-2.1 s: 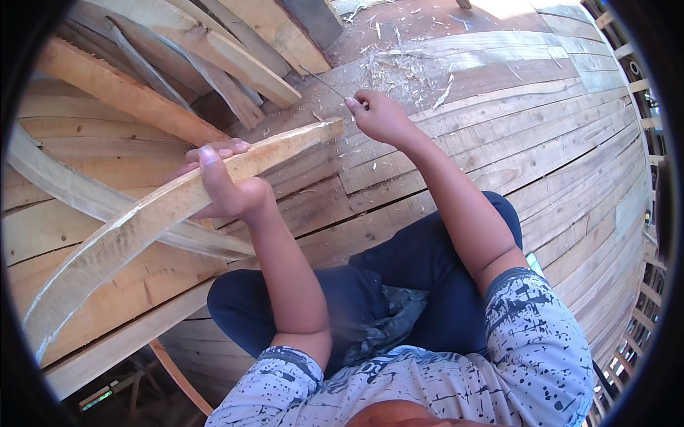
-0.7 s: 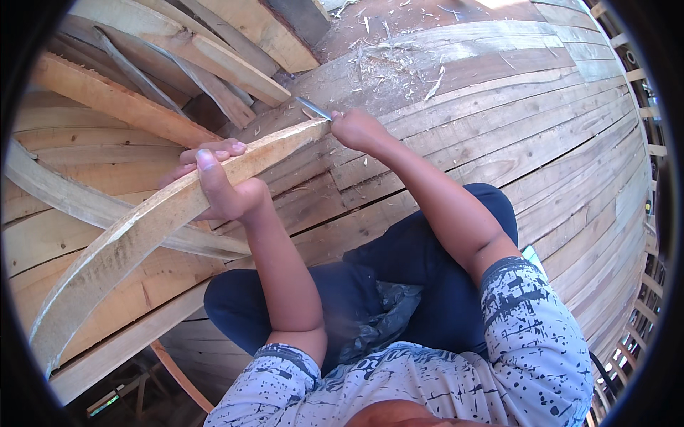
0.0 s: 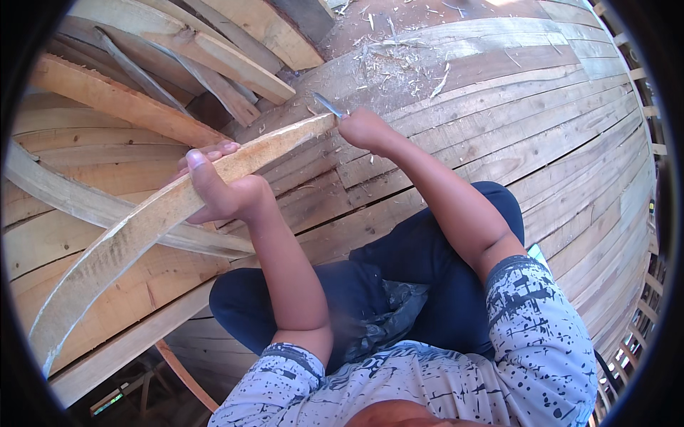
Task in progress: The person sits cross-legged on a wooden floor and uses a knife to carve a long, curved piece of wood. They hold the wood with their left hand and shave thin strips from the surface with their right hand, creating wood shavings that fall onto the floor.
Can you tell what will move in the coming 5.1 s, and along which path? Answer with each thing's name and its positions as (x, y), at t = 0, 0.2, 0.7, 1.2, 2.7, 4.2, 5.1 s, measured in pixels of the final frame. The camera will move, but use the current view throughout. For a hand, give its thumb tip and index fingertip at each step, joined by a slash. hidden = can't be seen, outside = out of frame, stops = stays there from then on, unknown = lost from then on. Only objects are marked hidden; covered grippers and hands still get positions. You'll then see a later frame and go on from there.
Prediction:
carving knife: (336, 112) (335, 112) (324, 115) (314, 122) (319, 118) (325, 117) (310, 123)
left hand: (195, 155)/(189, 169) (197, 151)/(193, 165) (202, 147)/(195, 163) (204, 149)/(201, 162) (211, 147)/(198, 161) stops
right hand: (338, 121)/(345, 132) (336, 124)/(345, 133) (332, 126)/(340, 133) (324, 139)/(327, 139) (322, 128)/(334, 142) (331, 132)/(336, 141) (327, 137)/(330, 148)

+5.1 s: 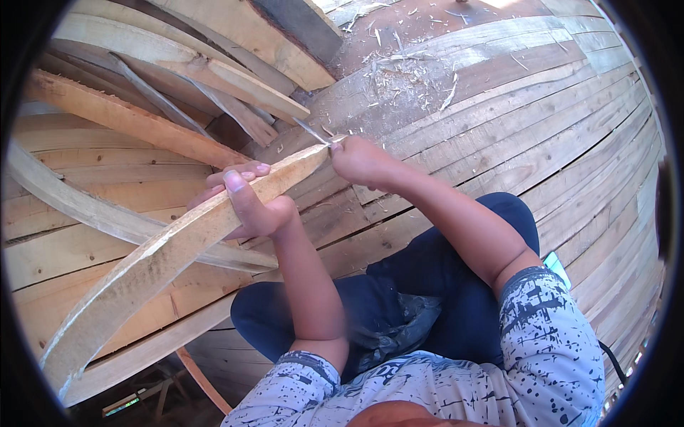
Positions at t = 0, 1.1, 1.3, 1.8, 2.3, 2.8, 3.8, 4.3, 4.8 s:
carving knife: (324, 141) (313, 149) (323, 149) (327, 141) (332, 140) (334, 136) (309, 151) (293, 160) (298, 140)
left hand: (230, 172)/(215, 186) (238, 191)/(211, 186) (231, 186)/(206, 183) (221, 175)/(216, 186) (232, 171)/(216, 186) (235, 169)/(222, 184) (202, 177)/(219, 188) (206, 179)/(216, 188) (210, 177)/(218, 188)
right hand: (341, 154)/(345, 164) (334, 158)/(344, 164) (336, 154)/(348, 166) (340, 153)/(349, 164) (338, 155)/(346, 167) (333, 152)/(345, 165) (329, 171)/(337, 161) (315, 164)/(332, 166) (316, 150)/(334, 157)

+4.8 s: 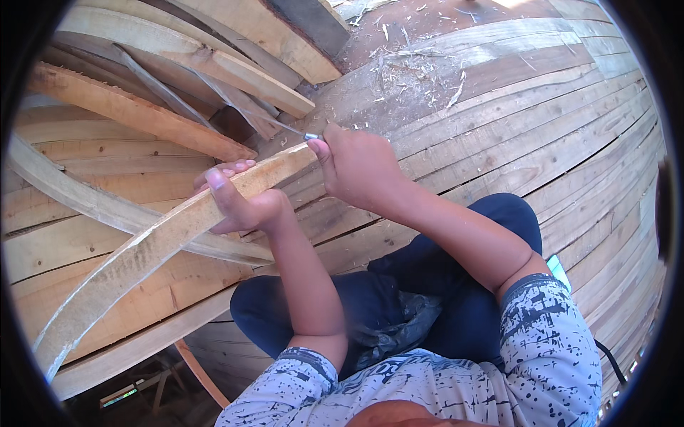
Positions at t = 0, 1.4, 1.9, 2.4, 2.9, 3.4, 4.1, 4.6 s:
carving knife: (303, 135) (315, 139) (314, 138) (329, 130) (331, 129) (319, 132) (328, 132) (324, 137)
right hand: (322, 145)/(339, 153) (319, 148)/(339, 151) (332, 144)/(347, 146) (335, 139)/(350, 146) (337, 139)/(353, 149) (329, 140)/(344, 144) (331, 141)/(345, 142) (335, 146)/(348, 146)

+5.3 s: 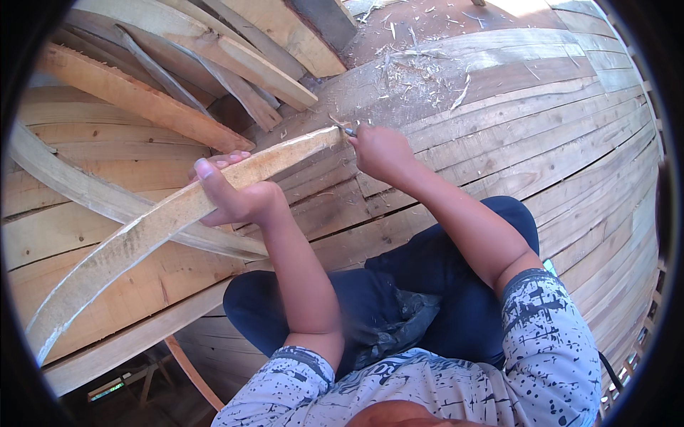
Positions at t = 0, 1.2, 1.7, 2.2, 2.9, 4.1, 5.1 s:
carving knife: (346, 130) (349, 115) (331, 122) (349, 104) (343, 126) (314, 133) (304, 132)
left hand: (200, 163)/(218, 172) (207, 161)/(225, 170) (214, 159)/(212, 169) (213, 160)/(213, 169) (191, 165)/(209, 176) (183, 196)/(177, 172) (199, 182)/(184, 170)
right hand: (348, 142)/(359, 141) (358, 120)/(359, 127) (339, 130)/(351, 151) (351, 102)/(367, 129) (352, 137)/(360, 143) (326, 136)/(339, 149) (318, 136)/(337, 150)

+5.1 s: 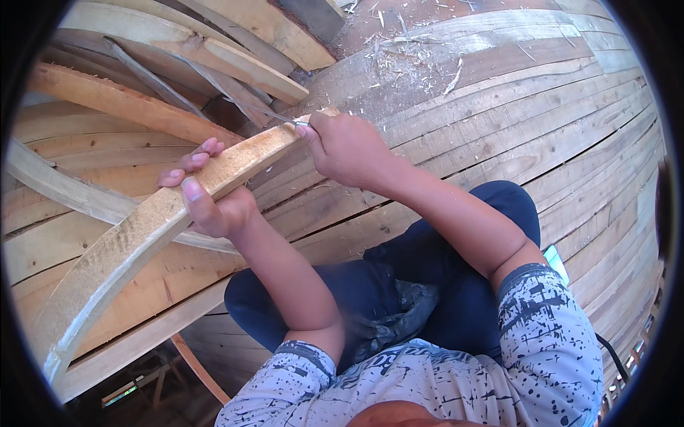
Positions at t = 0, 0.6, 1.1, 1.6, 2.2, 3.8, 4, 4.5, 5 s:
long curved piece of wood: (177, 205) (183, 203) (184, 208) (182, 211) (185, 211) (190, 216) stops
carving knife: (294, 123) (304, 118) (308, 120) (303, 128) (299, 131) (310, 129) (312, 126) (311, 116) (314, 129)
left hand: (186, 180)/(172, 170) (196, 193)/(184, 172) (191, 198)/(178, 174) (180, 209)/(172, 177) (179, 212)/(171, 182) (185, 219)/(179, 182) (189, 211)/(180, 180) (188, 215)/(179, 181) (187, 224)/(180, 180)
right hand: (308, 126)/(328, 139) (309, 124)/(328, 135) (315, 128)/(331, 136) (317, 135)/(333, 141) (312, 139)/(330, 144) (325, 136)/(337, 142) (330, 131)/(337, 133) (331, 122)/(341, 121) (324, 131)/(342, 153)

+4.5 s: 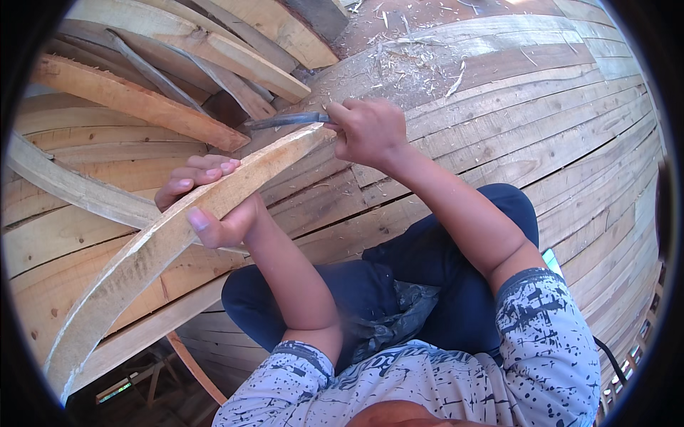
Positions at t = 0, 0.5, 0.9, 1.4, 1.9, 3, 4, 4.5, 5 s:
carving knife: (312, 117) (315, 130) (323, 130) (318, 131) (313, 128) (308, 126) (315, 130) (317, 131) (314, 137)
left hand: (189, 214)/(180, 179) (188, 223)/(181, 179) (196, 221)/(182, 177) (195, 218)/(184, 177) (189, 207)/(183, 176) (196, 234)/(191, 179) (194, 236)/(187, 179) (194, 237)/(189, 179) (171, 222)/(176, 184)
right hand: (332, 124)/(342, 123) (325, 133)/(343, 156) (330, 133)/(349, 150) (327, 134)/(347, 150) (329, 133)/(339, 138) (320, 128)/(339, 145) (327, 134)/(342, 146) (325, 133)/(333, 157) (320, 147)/(344, 153)

